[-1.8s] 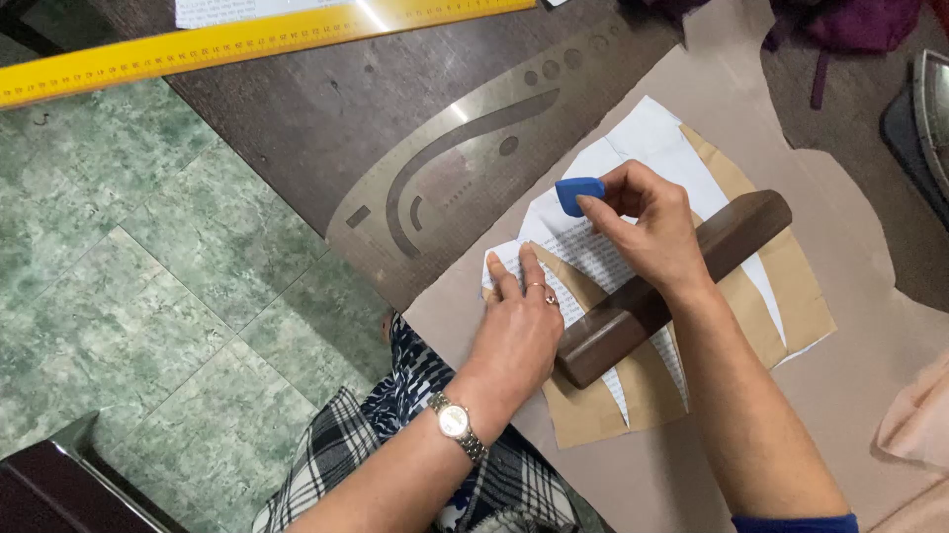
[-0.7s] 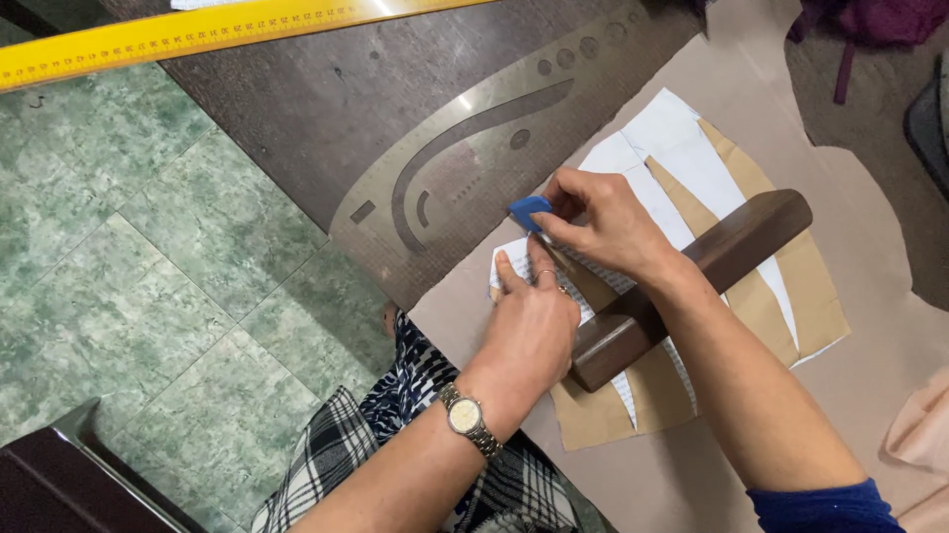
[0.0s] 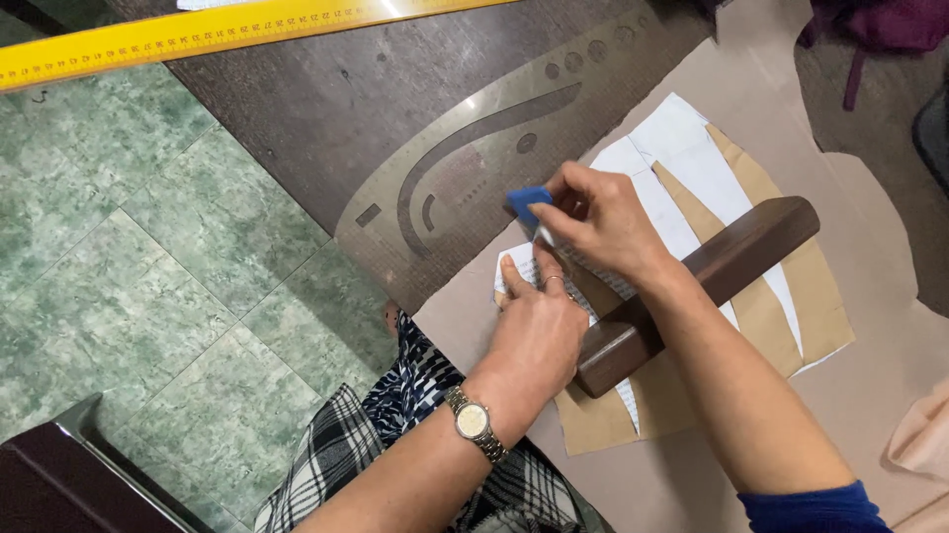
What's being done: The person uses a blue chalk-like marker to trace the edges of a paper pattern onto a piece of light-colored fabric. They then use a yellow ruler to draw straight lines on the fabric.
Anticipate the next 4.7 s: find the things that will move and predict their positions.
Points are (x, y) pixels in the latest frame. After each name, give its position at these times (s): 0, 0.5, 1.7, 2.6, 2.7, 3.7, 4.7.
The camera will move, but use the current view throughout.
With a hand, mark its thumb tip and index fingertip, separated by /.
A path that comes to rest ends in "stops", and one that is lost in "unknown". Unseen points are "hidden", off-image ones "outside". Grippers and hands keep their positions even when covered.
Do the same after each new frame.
blue tailor's chalk: (528, 203) (656, 146) (544, 229) (548, 217) (546, 220) (550, 211) (555, 203)
left hand: (553, 334)/(543, 297) (550, 331)/(542, 296) (562, 319)/(556, 281) (560, 315)/(549, 281) (558, 315)/(552, 278) (564, 311)/(558, 265) (558, 306)/(567, 279)
right hand: (536, 210)/(544, 201) (657, 156)/(673, 149) (567, 221)/(547, 226) (573, 215)/(562, 216) (570, 216)/(561, 218) (574, 207)/(562, 210) (581, 199)/(577, 203)

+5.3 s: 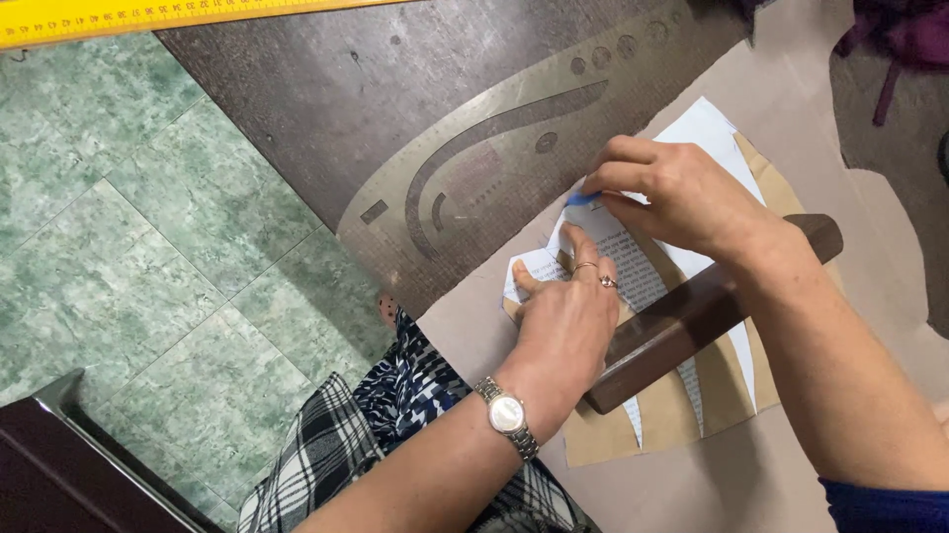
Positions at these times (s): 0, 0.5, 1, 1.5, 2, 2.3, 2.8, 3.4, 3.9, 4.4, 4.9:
blue tailor's chalk: (583, 198) (584, 199) (575, 203) (619, 185) (610, 230) (597, 241) (578, 248) (501, 286) (499, 288) (492, 286) (555, 204)
left hand: (582, 323)/(579, 274) (578, 314)/(586, 273) (572, 306)/(589, 272) (574, 307)/(590, 276) (589, 313)/(582, 287) (586, 318)/(581, 293) (471, 347)/(490, 315) (516, 382)/(518, 330) (508, 384)/(512, 334) (508, 382)/(511, 335) (510, 383)/(509, 369)
right hand: (604, 201)/(597, 199) (601, 203)/(596, 199) (599, 206)/(599, 205) (633, 189)/(629, 183) (611, 238)/(624, 220) (603, 246)/(610, 232) (580, 256)/(594, 239) (508, 289)/(519, 291) (509, 294)/(514, 287) (503, 291)/(510, 285) (557, 214)/(578, 209)

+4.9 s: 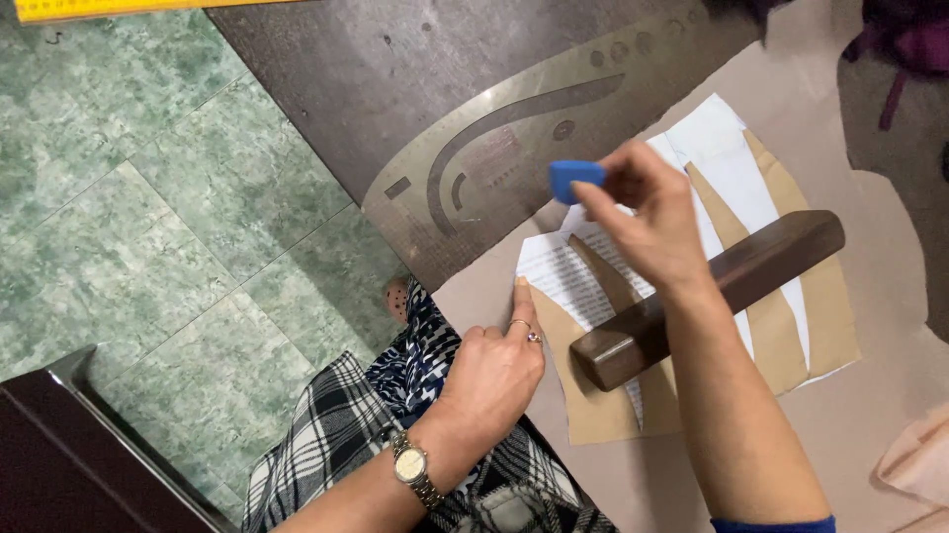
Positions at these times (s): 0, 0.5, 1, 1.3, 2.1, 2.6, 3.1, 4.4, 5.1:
blue tailor's chalk: (574, 179) (664, 185) (673, 139) (642, 153) (600, 177) (619, 166) (613, 170) (654, 126) (623, 152)
left hand: (521, 356)/(520, 343) (516, 352)/(522, 319) (625, 279)/(628, 233) (618, 267)/(617, 225) (617, 270)/(612, 249) (613, 263)/(612, 241) (619, 263)/(618, 235) (613, 266)/(609, 240) (626, 250)/(621, 226)
right hand: (575, 188)/(596, 185) (664, 191)/(686, 196) (676, 147)/(688, 133) (650, 162)/(645, 145) (619, 178)/(630, 176) (642, 167)/(655, 168) (631, 174)/(643, 171) (657, 136)/(669, 124) (630, 159)/(638, 148)

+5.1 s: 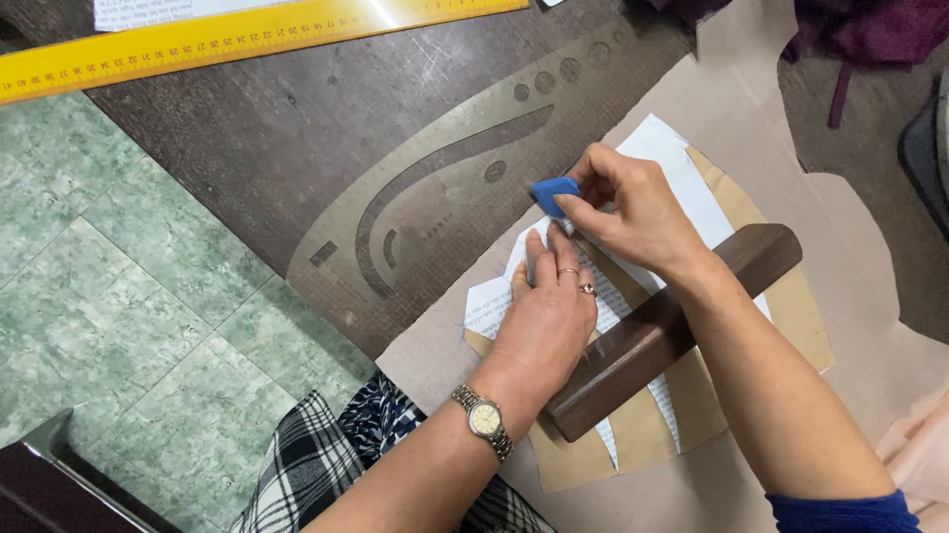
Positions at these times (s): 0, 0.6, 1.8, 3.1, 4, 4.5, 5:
blue tailor's chalk: (555, 194) (544, 188) (555, 186) (565, 204) (563, 204) (563, 207) (577, 185)
left hand: (572, 294)/(564, 269) (567, 300)/(563, 274) (563, 301)/(568, 270) (563, 297)/(577, 267) (562, 301)/(575, 265) (552, 293)/(569, 267) (558, 294)/(573, 261)
right hand: (563, 201)/(570, 188) (556, 194)/(563, 185) (566, 191)/(574, 181) (590, 202)/(587, 200) (587, 202)/(588, 205) (587, 205)/(587, 206) (605, 186)/(607, 187)

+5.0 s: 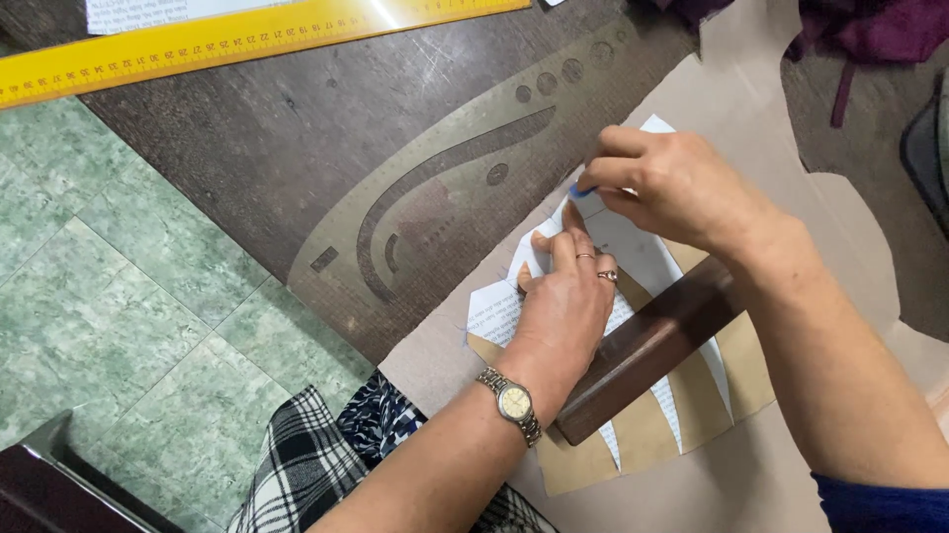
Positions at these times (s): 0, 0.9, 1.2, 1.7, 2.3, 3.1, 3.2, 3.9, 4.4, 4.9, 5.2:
blue tailor's chalk: (580, 190) (582, 187) (578, 192) (590, 178) (614, 153) (591, 175) (591, 175) (658, 137) (663, 161) (724, 186) (730, 187)
left hand: (560, 299)/(576, 266) (563, 284)/(575, 258) (557, 287)/(575, 267) (565, 275)/(577, 254) (565, 276)/(578, 251) (574, 277)/(584, 248) (573, 276)/(584, 245) (591, 282)/(595, 260) (577, 282)/(590, 254) (547, 260)/(552, 248) (509, 288)/(509, 303)
right hand: (608, 190)/(610, 192) (610, 187)/(613, 191) (606, 192)/(607, 197) (613, 182)/(620, 184) (629, 157)/(625, 158) (613, 178)/(611, 175) (612, 177)/(614, 175) (666, 136)/(668, 134) (673, 163)/(677, 156) (733, 192)/(745, 182) (734, 191)/(751, 180)

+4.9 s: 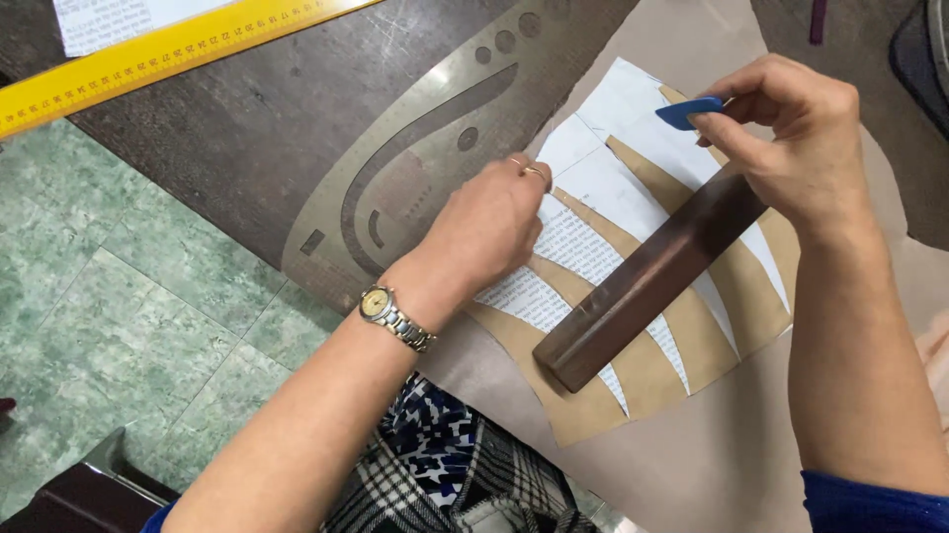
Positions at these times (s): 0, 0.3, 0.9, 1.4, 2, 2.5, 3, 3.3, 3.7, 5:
blue tailor's chalk: (688, 113) (694, 113) (604, 69) (571, 103) (568, 109) (598, 81) (573, 108) (596, 83) stops
left hand: (525, 214)/(529, 201) (494, 247)/(493, 261) (605, 198)/(599, 156) (598, 211)/(597, 192) (593, 208)/(600, 192) (595, 205)/(593, 177) (599, 203)/(599, 182) (595, 201)/(598, 167) (591, 205)/(602, 164) (621, 181)/(615, 162)
right hand: (698, 118)/(708, 104) (699, 115)/(714, 102) (605, 75)/(604, 60) (580, 102)/(582, 94) (589, 109)/(593, 105) (616, 82)/(621, 76) (594, 100)/(598, 95) (615, 80)/(621, 80) (611, 85)/(625, 77) (620, 77)/(633, 70)

